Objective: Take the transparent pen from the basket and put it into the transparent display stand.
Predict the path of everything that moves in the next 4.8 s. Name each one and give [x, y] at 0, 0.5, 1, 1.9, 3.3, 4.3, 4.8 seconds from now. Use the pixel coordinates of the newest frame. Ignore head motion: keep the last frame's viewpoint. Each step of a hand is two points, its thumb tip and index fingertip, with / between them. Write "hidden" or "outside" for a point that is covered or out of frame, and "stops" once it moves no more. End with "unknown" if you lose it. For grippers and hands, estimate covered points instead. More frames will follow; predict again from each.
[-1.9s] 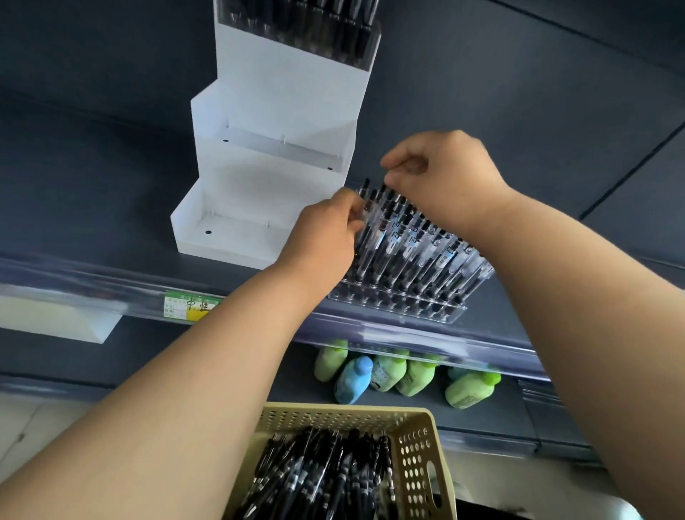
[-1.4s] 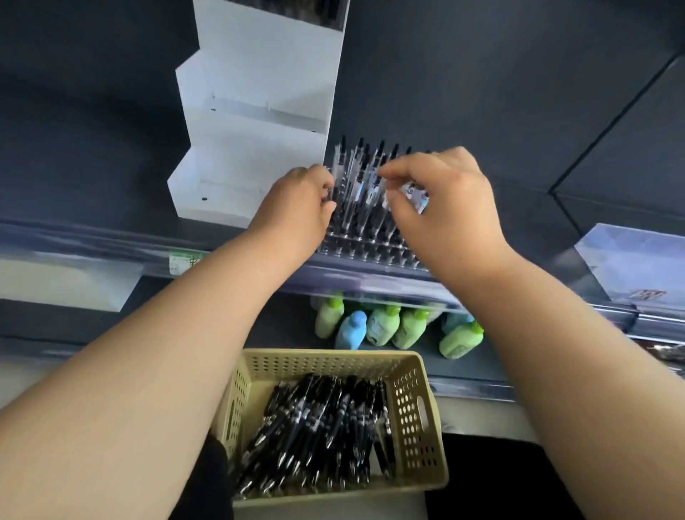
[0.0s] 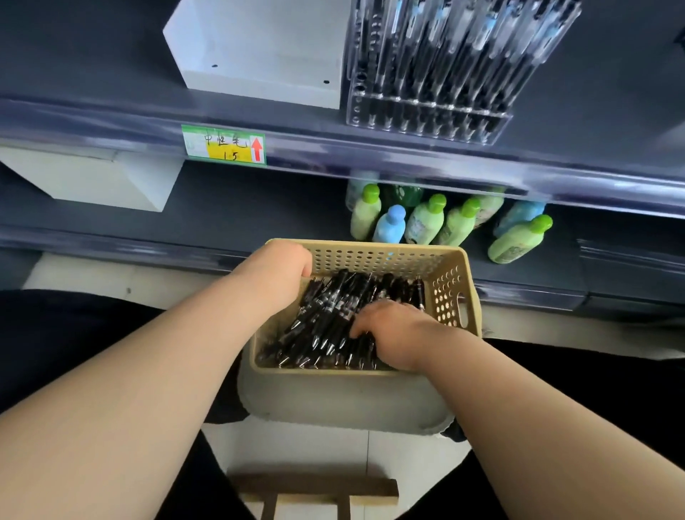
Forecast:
transparent pen: hidden hidden hidden [321, 345] [310, 260] outside outside
transparent pen: hidden hidden hidden hidden [346, 272] outside outside
left hand: [288, 269]/[305, 272] [297, 326]/[286, 313] [300, 314]/[281, 315] [313, 348]/[290, 347] [309, 279]/[307, 288] [338, 33]/[335, 6] [338, 18]/outside
right hand: [388, 336]/[345, 327] [427, 329]/[402, 327] [436, 314]/[419, 303] [383, 322]/[337, 294] [342, 270]/[347, 257] outside outside

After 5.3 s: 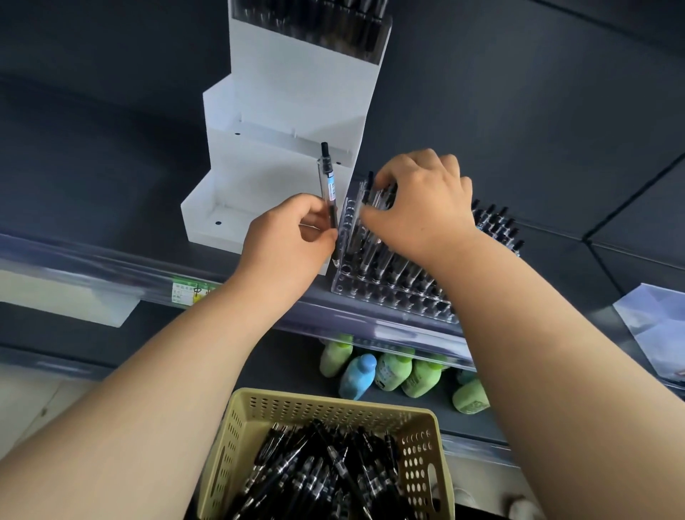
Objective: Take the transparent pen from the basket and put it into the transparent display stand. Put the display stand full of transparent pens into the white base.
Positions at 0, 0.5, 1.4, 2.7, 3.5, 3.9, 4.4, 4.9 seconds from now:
clear display stand of transparent pens: [396, 279] [396, 279] [396, 279] [427, 269] [298, 98] [289, 109] [288, 131] [282, 123]
transparent pen: [331, 198] [359, 227] [352, 237] hidden hidden hidden hidden hidden
left hand: [336, 226]/[337, 210] [348, 246]/[351, 225] [339, 266]/[324, 250] [372, 254]/[335, 261] [231, 79]/[195, 97] [237, 93]/[206, 107] [237, 109]/[222, 87] [223, 184]/[234, 146]
right hand: [369, 202]/[377, 183] [381, 180]/[368, 175] [458, 292]/[446, 279] [464, 291]/[488, 281] [342, 105]/[390, 137] [330, 109]/[370, 125] [324, 140]/[361, 142] [403, 202]/[423, 183]

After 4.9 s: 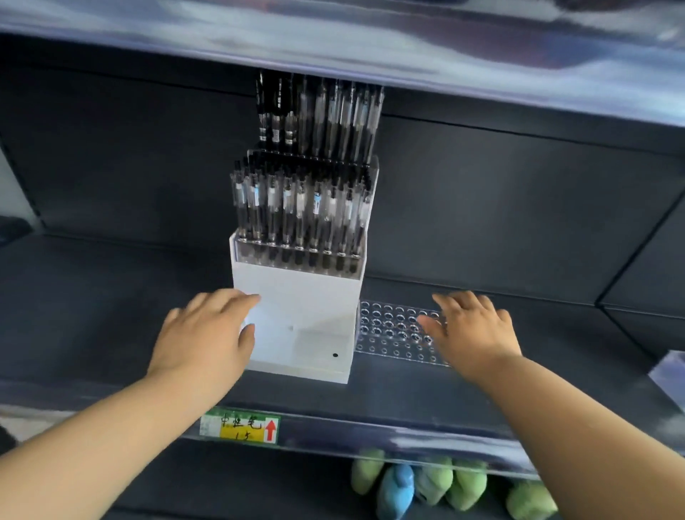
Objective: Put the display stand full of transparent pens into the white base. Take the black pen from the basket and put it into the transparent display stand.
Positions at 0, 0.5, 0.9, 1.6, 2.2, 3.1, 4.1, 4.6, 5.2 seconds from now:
clear perforated display stand: [405, 330] [421, 333] [431, 380] [444, 411] stops
black pen: hidden hidden hidden hidden hidden [557, 299] [495, 341] stops
black pen: hidden hidden hidden hidden hidden [487, 392] [494, 320] [497, 351] [501, 353]
left hand: [253, 320]/[261, 283] [390, 343]/[402, 307] [374, 393]/[403, 352] [370, 503]/[394, 448] outside [498, 418]/[492, 422] [497, 337]/[495, 322] [496, 369]/[496, 358] [501, 374]/[498, 358]
right hand: [418, 311]/[433, 287] [445, 355]/[450, 320] [470, 398]/[461, 368] [516, 513]/[493, 463] outside [532, 320]/[546, 357] [488, 351]/[480, 351] [505, 370]/[481, 353] [503, 374]/[480, 358]

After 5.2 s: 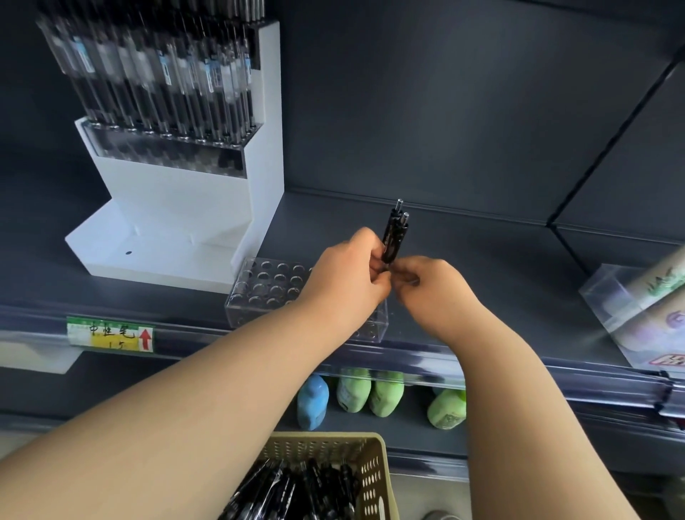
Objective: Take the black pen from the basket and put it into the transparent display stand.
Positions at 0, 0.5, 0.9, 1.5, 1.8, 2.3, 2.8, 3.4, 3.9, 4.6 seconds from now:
black pen: hidden hidden hidden hidden hidden [249, 495] [199, 456] [311, 233] [326, 230] [323, 220]
black pen: hidden hidden hidden hidden hidden [300, 490] [336, 429] [412, 238] [389, 252] [413, 231]
left hand: [387, 272]/[385, 256] [352, 281]/[352, 263] [216, 466]/[234, 423] outside/[246, 501] [270, 508]/[252, 484] [253, 485]/[248, 474] [210, 438]/[213, 417] [327, 231]/[330, 220] [342, 228]/[345, 220] [338, 220]/[341, 209]
right hand: [397, 275]/[380, 261] [406, 293]/[409, 269] [342, 446]/[347, 408] outside/[310, 514] [305, 514]/[327, 479] [296, 490]/[304, 468] [347, 412]/[344, 411] [438, 209]/[429, 209] [412, 227]/[403, 228] [434, 204]/[425, 201]

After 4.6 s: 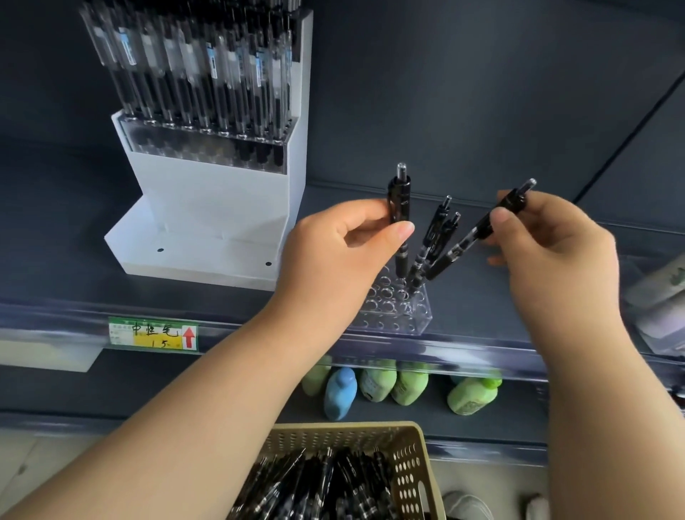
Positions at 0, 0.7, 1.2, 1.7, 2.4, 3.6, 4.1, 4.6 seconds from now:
black pen: [400, 223] [433, 249] [433, 246] [440, 261] [449, 276] [438, 285] stops
black pen: [478, 232] [439, 255] [440, 253] [445, 256] [446, 250] hidden hidden hidden
left hand: [409, 222]/[411, 212] [434, 244]/[433, 227] [435, 241]/[435, 227] [444, 257]/[444, 242] [454, 275]/[443, 272] outside/[282, 476] outside outside/[299, 511]
right hand: [496, 205]/[493, 203] [441, 247]/[444, 244] [442, 238]/[453, 248] [442, 242]/[461, 271] [451, 276]/[448, 272] outside/[330, 518] outside [333, 518]/[346, 512]

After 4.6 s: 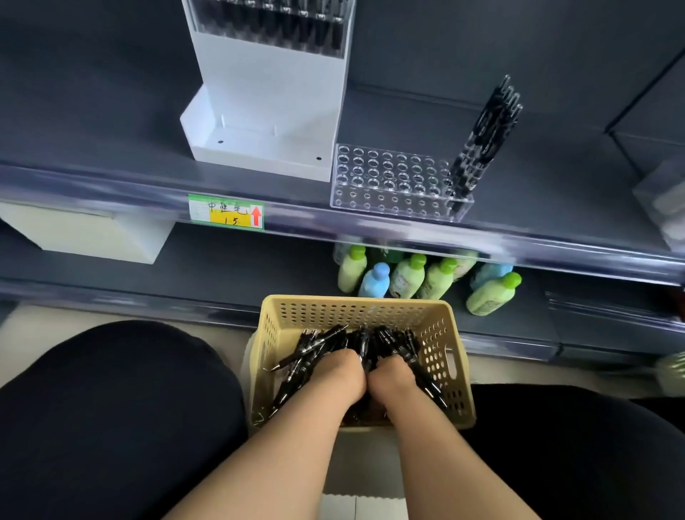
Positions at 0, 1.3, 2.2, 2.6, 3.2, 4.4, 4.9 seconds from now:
black pen: hidden [353, 277] [450, 90] [444, 92] [446, 96] [463, 140] [465, 144]
black pen: hidden [432, 273] [513, 75] [479, 99] [470, 123] stops
left hand: [340, 368]/[341, 366] [363, 296]/[372, 257] [460, 98]/[463, 80] [449, 104]/[459, 77] [454, 100]/[454, 80] [458, 138]/[457, 133] [447, 154]/[431, 135]
right hand: [368, 371]/[377, 372] [429, 269]/[430, 270] [535, 40]/[557, 25] [492, 62]/[500, 46] [493, 76]/[489, 67] [517, 50]/[493, 61] [533, 44]/[509, 57]

